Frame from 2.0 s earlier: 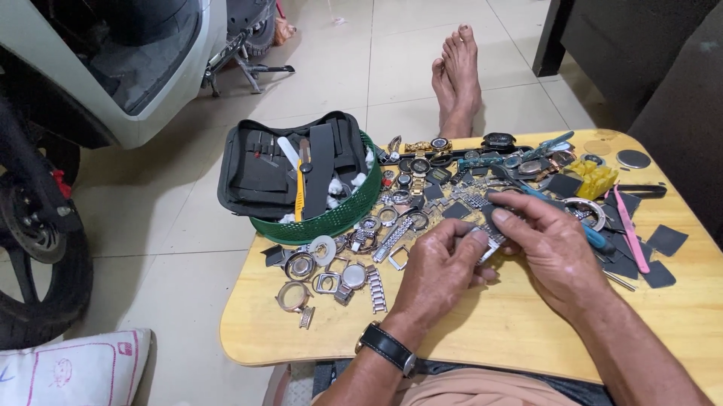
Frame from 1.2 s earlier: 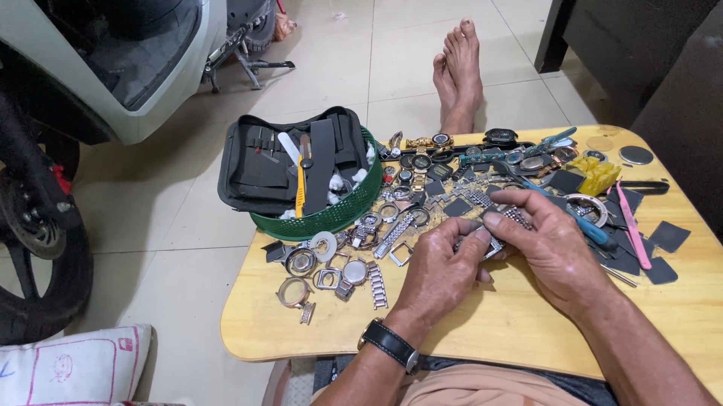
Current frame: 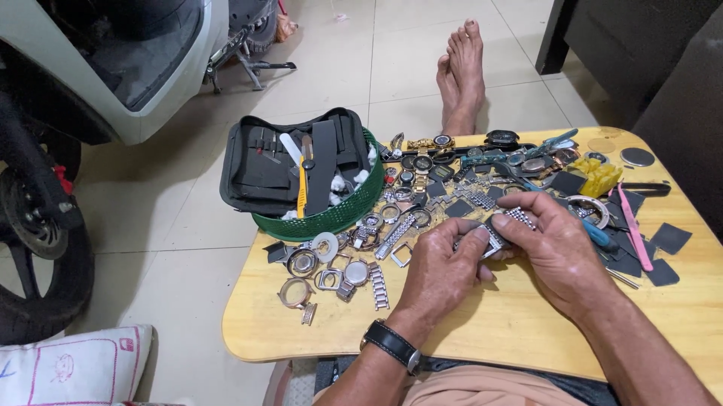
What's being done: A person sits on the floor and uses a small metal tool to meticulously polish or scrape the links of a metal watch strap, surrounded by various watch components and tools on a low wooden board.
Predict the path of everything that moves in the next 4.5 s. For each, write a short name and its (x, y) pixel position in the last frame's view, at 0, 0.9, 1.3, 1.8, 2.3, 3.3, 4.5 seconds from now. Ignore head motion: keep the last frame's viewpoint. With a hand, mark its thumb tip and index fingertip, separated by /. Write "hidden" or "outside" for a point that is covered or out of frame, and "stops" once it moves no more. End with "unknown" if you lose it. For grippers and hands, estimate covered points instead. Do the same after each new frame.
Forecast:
left hand: (484, 237)/(489, 232) (481, 239)/(487, 237) (486, 240)/(490, 249) (478, 231)/(486, 231) (478, 232)/(486, 234) (483, 239)/(491, 246) (488, 244)/(493, 246)

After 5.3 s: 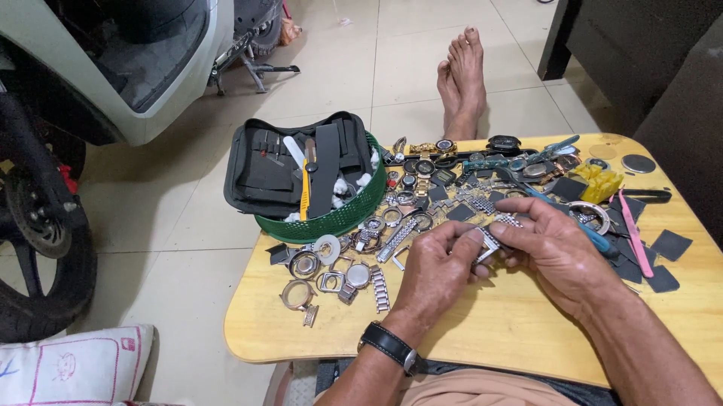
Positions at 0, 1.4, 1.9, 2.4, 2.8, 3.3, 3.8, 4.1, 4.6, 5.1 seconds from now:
small dark sandpaper piece: (493, 230) (496, 223) (498, 201) (494, 225) (499, 200) (493, 228) (493, 226) (502, 222) (493, 221) (489, 230)
right hand: (500, 230)/(496, 204) (502, 223)/(503, 199) (501, 217)/(508, 200) (497, 226)/(501, 201) (503, 218)/(508, 199) (495, 227)/(500, 200) (497, 228)/(495, 204) (501, 214)/(508, 199) (491, 215)/(501, 204) (483, 223)/(491, 204)

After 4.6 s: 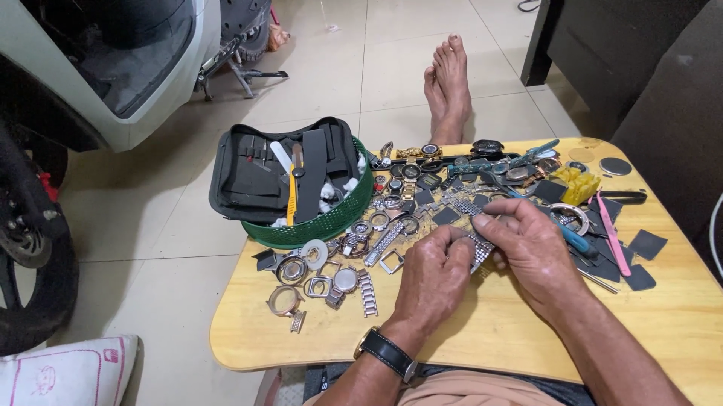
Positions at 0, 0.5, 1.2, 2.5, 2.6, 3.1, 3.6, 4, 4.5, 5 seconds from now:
silver watch case with metal link strap: (479, 247) (474, 249) (472, 240) (450, 227) (449, 228) (453, 228) (444, 230) stops
small dark sandpaper piece: (477, 224) (472, 233) (485, 243) (494, 261) stops
black and teal toothbrush: (544, 214) (544, 214) (544, 214) (544, 214) (529, 203) (530, 171) (487, 228) (481, 234) (496, 229) (496, 230)
left hand: (462, 246)/(477, 250) (455, 243)/(468, 247) (452, 236)/(464, 238) (452, 246)/(437, 211) (453, 245)/(446, 215) (455, 238)/(454, 218) (441, 234)/(447, 212) (439, 236)/(451, 223) (433, 237)/(442, 213) (434, 233)/(450, 212)
right hand: (475, 219)/(485, 207) (468, 227)/(475, 208) (479, 228)/(482, 205) (520, 215)/(522, 215) (526, 195)/(530, 194) (529, 167)/(531, 166) (495, 232)/(493, 221) (492, 240)/(486, 232) (502, 237)/(497, 225) (505, 236)/(503, 227)

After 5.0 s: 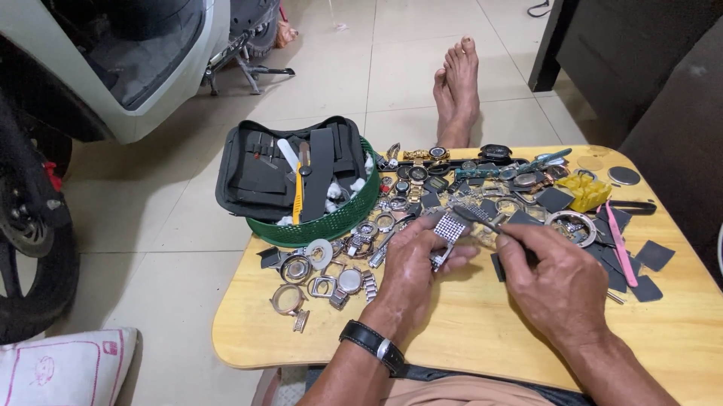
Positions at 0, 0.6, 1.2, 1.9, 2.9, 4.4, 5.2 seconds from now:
black and teal toothbrush: (504, 235) (489, 248) (492, 237) (500, 234) (491, 243) (503, 234) (496, 239)
right hand: (511, 240)/(509, 231) (490, 255)/(485, 244) (501, 246)/(495, 236) (506, 242)/(503, 231) (499, 250)/(495, 240) (505, 244)/(506, 231) (503, 249)/(502, 237)

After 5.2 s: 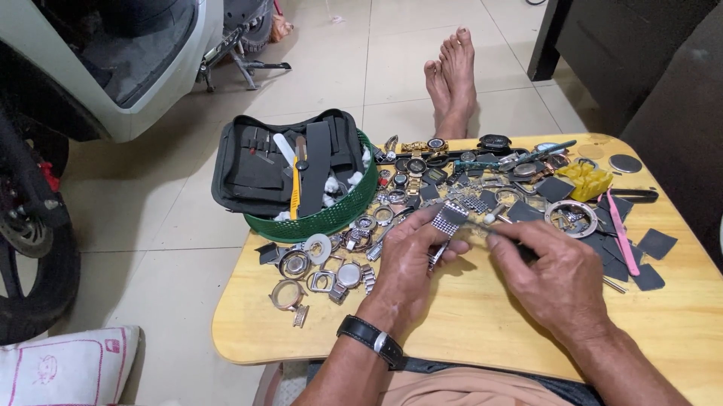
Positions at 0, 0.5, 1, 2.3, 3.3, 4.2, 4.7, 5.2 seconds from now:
black and teal toothbrush: (494, 232) (482, 242) (499, 226) (482, 244) (498, 231) (501, 227) (501, 225) (492, 237)
left hand: (444, 230)/(446, 203) (445, 239)/(446, 207) (447, 240)/(458, 213) (452, 240)/(450, 206) (445, 211)/(467, 237) (447, 244)/(462, 213) (445, 243)/(463, 208) (442, 238)/(459, 213)
right hand: (502, 242)/(500, 231) (483, 251)/(480, 240) (502, 234)/(503, 223) (488, 251)/(482, 243) (499, 239)/(500, 228) (506, 234)/(506, 225) (502, 230)/(504, 223) (493, 243)/(489, 239)

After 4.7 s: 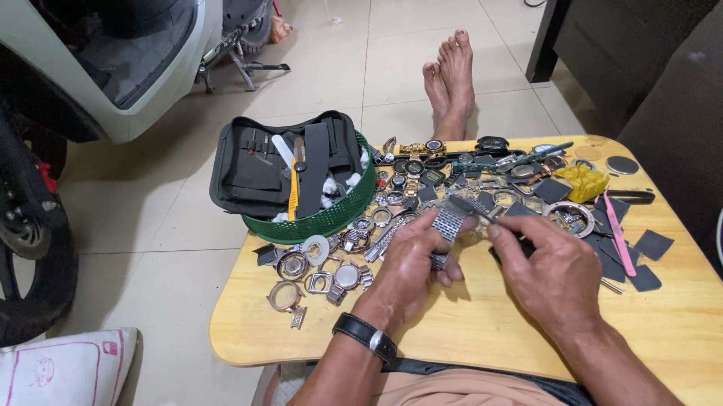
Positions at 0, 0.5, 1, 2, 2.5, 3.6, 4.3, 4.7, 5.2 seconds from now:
black and teal toothbrush: (499, 226) (490, 238) (507, 221) (496, 229) (487, 240) (486, 242) (491, 233) (487, 237) (482, 244)
left hand: (443, 244)/(461, 209) (441, 239)/(458, 214) (447, 242)/(461, 211) (436, 206)/(465, 236) (453, 233)/(464, 232) (439, 234)/(446, 204) (447, 239)/(452, 207) (444, 238)/(448, 206) (447, 243)/(440, 203)
right hand: (500, 231)/(502, 224) (492, 244)/(488, 239) (510, 224)/(514, 222) (500, 236)/(501, 228) (490, 244)/(491, 239) (487, 248)/(490, 242) (497, 237)/(498, 233) (487, 244)/(491, 236) (483, 251)/(484, 248)

